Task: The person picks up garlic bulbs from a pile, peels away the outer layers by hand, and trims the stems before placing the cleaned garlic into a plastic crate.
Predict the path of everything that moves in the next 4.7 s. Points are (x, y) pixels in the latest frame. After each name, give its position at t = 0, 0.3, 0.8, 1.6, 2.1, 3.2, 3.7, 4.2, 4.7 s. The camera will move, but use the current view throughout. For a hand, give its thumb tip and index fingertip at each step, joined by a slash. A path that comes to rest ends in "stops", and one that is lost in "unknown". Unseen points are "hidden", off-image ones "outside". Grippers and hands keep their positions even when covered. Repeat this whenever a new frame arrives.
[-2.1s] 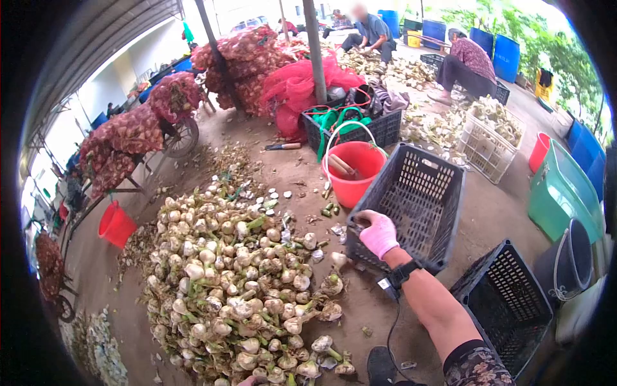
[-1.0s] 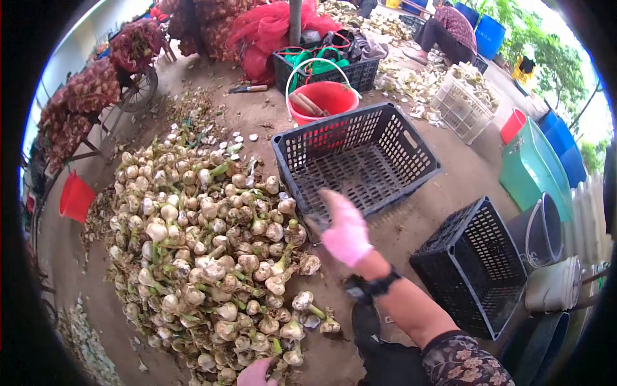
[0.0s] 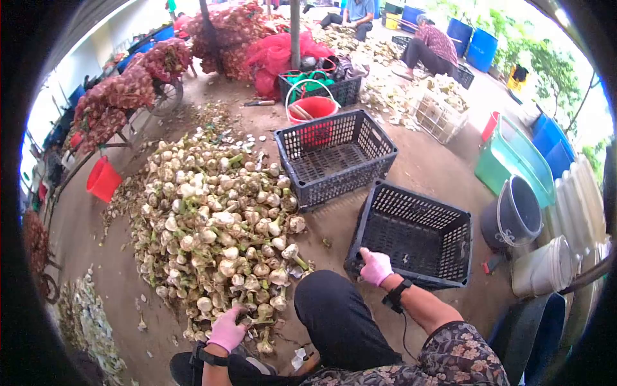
black perforated plastic crate: (413, 236) (388, 238) (384, 242) (351, 214) (345, 217) stops
garlic bulb with long green stem: (308, 275) (308, 275) (308, 275) (308, 275) (300, 274) (262, 303) (273, 313) (277, 310) (277, 317)
left hand: (247, 326)/(241, 309) (248, 320)/(243, 306) (245, 325)/(244, 313) (201, 316)/(197, 308) (206, 333)/(208, 320) (237, 331)/(219, 306) (249, 336)/(223, 323) (252, 335)/(231, 317) (250, 334)/(241, 319)
right hand: (363, 264)/(361, 254) (347, 292)/(334, 277) (417, 278)/(418, 280) (411, 222)/(415, 219) (268, 282)/(260, 281) (241, 302)/(241, 292) (233, 318)/(232, 308) (255, 323)/(241, 305) (275, 327)/(254, 316)

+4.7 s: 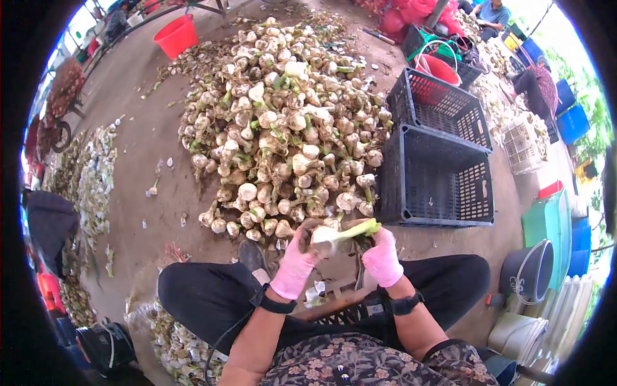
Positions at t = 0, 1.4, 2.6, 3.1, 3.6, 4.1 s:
garlic bulb with long green stem: (326, 238) (331, 248) (339, 268) (339, 261) (340, 256) (443, 213)
left hand: (324, 247)/(317, 225) (329, 253)/(330, 235) (348, 277)/(334, 236) (346, 272)/(335, 232) (346, 265)/(331, 233) (324, 249)/(316, 229)
right hand: (364, 248)/(350, 227) (362, 252)/(354, 240) (354, 262)/(344, 253) (372, 244)/(360, 229) (350, 247)/(341, 242) (344, 228)/(343, 219)

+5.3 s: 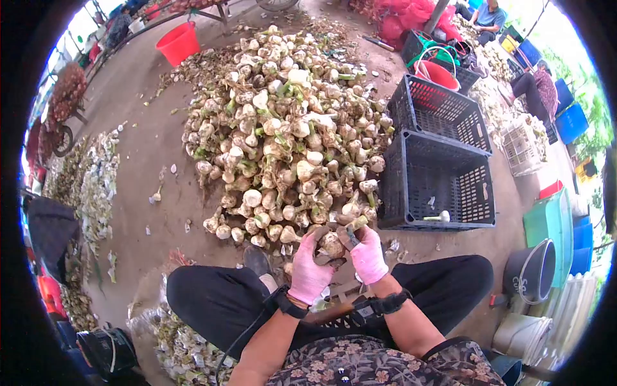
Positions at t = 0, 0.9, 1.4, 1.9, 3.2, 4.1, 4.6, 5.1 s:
garlic bulb with pale green stem: (332, 244) (331, 243) (342, 252) (341, 252) (347, 265) (349, 235) (341, 233) (455, 194)
left hand: (341, 259)/(326, 229) (336, 256)/(324, 229) (343, 265)/(335, 241) (344, 259)/(338, 239) (351, 278)/(337, 240) (340, 254)/(342, 244) (355, 248)/(356, 241) (345, 261)/(347, 247)
right hand: (337, 234)/(337, 221) (362, 248)/(353, 225) (371, 251)/(366, 227) (366, 256)/(360, 245) (362, 257)/(351, 248) (370, 237)/(368, 218) (372, 228)/(344, 230) (333, 236)/(330, 224)

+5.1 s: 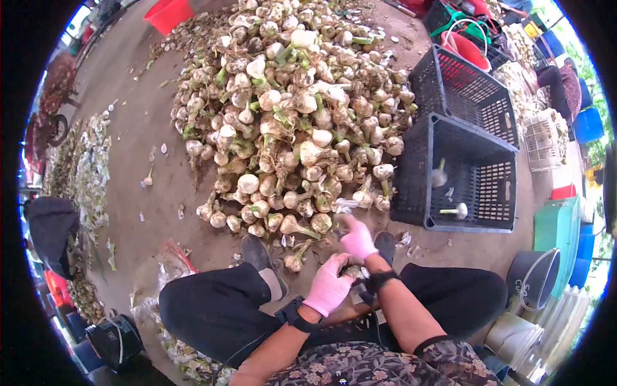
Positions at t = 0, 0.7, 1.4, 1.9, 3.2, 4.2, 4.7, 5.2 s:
garlic bulb with green stem: (321, 223) (338, 249) (336, 256) (338, 255) (349, 281) (355, 291) (346, 265) (371, 262)
left hand: (353, 275)/(356, 258) (344, 271)/(330, 238) (319, 257)/(335, 248) (341, 278)/(334, 246) (343, 282)/(352, 266) (364, 314)/(360, 259) (348, 270)/(337, 247) (327, 274)/(332, 257)
right hand: (341, 233)/(337, 218) (348, 251)/(348, 227) (366, 264)/(364, 243) (374, 267)/(367, 249) (371, 269)/(375, 263) (374, 278)/(371, 270) (353, 295)/(351, 259) (369, 296)/(365, 251)

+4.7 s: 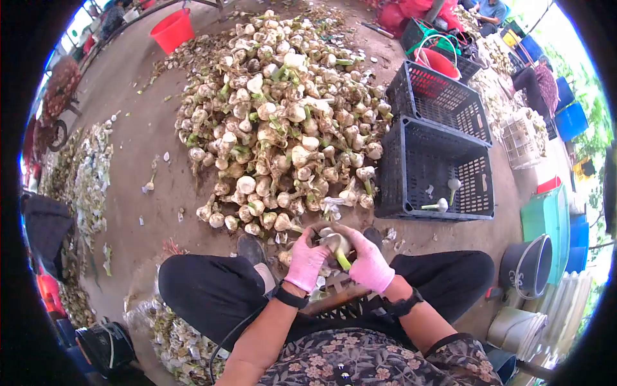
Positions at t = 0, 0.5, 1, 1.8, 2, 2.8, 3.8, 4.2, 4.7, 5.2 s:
garlic bulb with green stem: (335, 244) (357, 238) (352, 237) (451, 168) stops
large garlic bulb with thick stem: (348, 197) (348, 197) (348, 197) (348, 197) (346, 195) (333, 235) (319, 241) (327, 239) (340, 259) (333, 247)
left hand: (336, 240)/(325, 223) (318, 257)/(322, 241) (333, 253)/(336, 235) (333, 265)/(342, 250) (333, 254)/(333, 238) (344, 254)/(320, 220) (300, 222)/(323, 223) (340, 254)/(328, 225) (343, 269)/(341, 242) (336, 255)/(333, 227)
right hand: (342, 263)/(337, 228) (354, 251)/(349, 217) (354, 243)/(350, 220) (349, 203)/(346, 187) (347, 204)/(344, 190) (334, 221)/(335, 212) (357, 248)/(344, 232) (361, 241)/(350, 219) (362, 229)/(362, 220) (364, 242)/(356, 221)

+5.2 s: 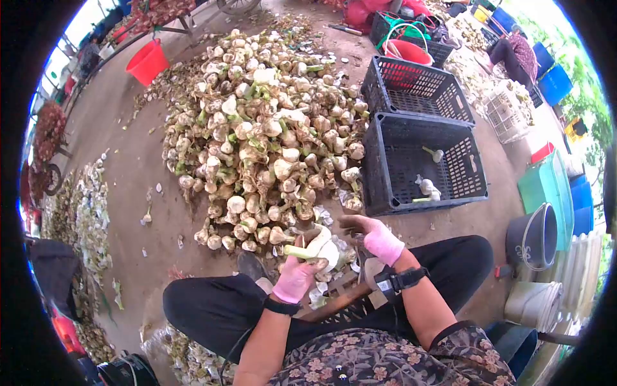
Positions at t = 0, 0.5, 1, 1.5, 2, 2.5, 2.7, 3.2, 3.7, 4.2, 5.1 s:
large garlic bulb with thick stem: (323, 253) (322, 256) (307, 246) (411, 190) (441, 181) stops
garlic bulb with short green stem: (354, 204) (354, 204) (354, 204) (354, 204) (343, 212) (306, 231) (305, 233) (307, 239) (309, 238) (314, 236) (326, 242)
left hand: (323, 261)/(318, 234) (306, 242)/(307, 234) (284, 237)/(295, 229) (287, 237)/(290, 231) (313, 244)/(309, 235) (313, 241)/(296, 219) (316, 245)/(296, 224) (317, 249)/(294, 226) (319, 251)/(300, 226) (295, 236)/(309, 233) (329, 254)/(317, 232)
right hand: (352, 243)/(342, 224) (339, 246)/(336, 236) (363, 271)/(353, 249) (403, 203)/(389, 193) (344, 218)/(344, 205) (321, 242)/(312, 223) (325, 223)/(320, 211) (310, 234)/(308, 216) (320, 234)/(313, 221) (341, 244)/(330, 225) (346, 246)/(337, 226)

